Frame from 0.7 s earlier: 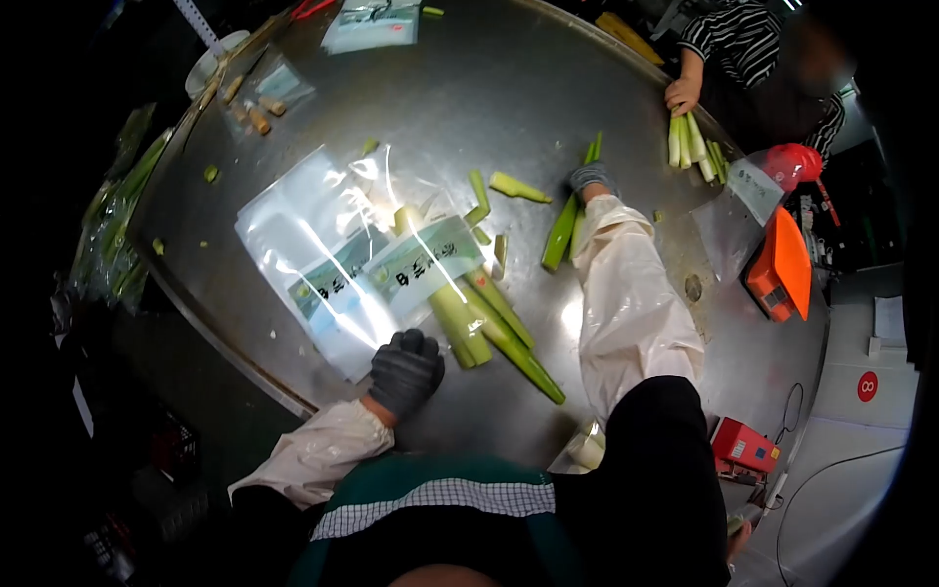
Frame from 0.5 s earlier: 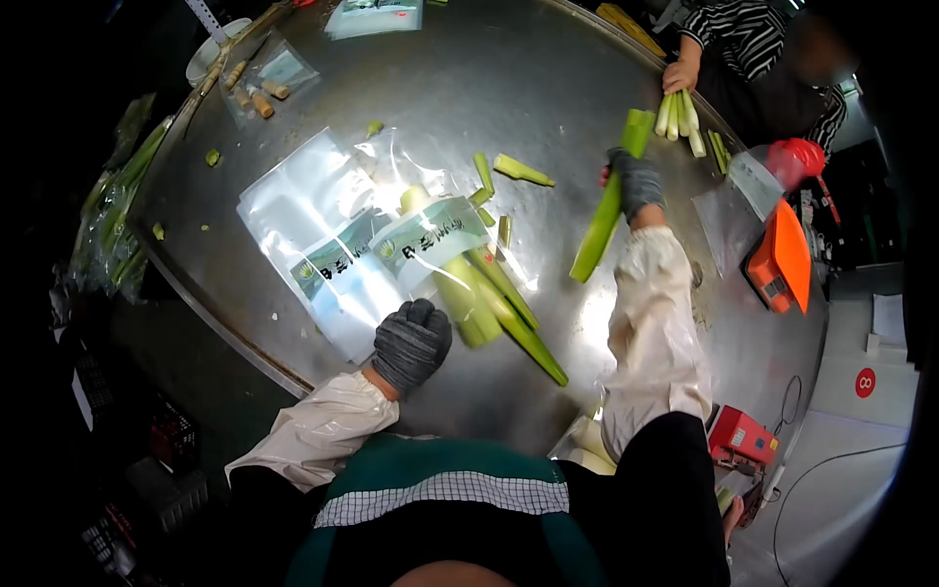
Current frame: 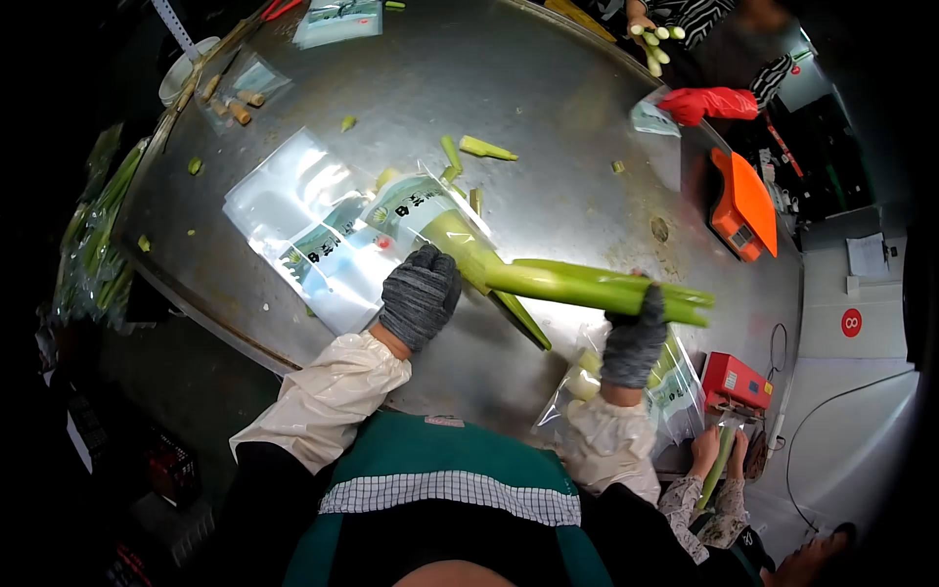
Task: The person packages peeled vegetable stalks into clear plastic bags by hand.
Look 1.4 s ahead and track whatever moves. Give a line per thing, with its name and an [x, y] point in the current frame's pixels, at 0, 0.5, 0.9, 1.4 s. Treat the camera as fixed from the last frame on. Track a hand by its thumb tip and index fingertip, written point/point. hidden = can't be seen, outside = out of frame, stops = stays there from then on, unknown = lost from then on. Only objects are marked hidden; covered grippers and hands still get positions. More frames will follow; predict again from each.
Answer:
long green vegetable stalk: [596, 289] [517, 283] [433, 255] [414, 283]
left hand: [454, 270]/[447, 267] [454, 270]/[449, 265] [439, 295]/[435, 285] [417, 316]/[414, 307]
right hand: [649, 286]/[638, 273] [581, 309]/[568, 294] [464, 285]/[455, 270] [513, 361]/[521, 350]

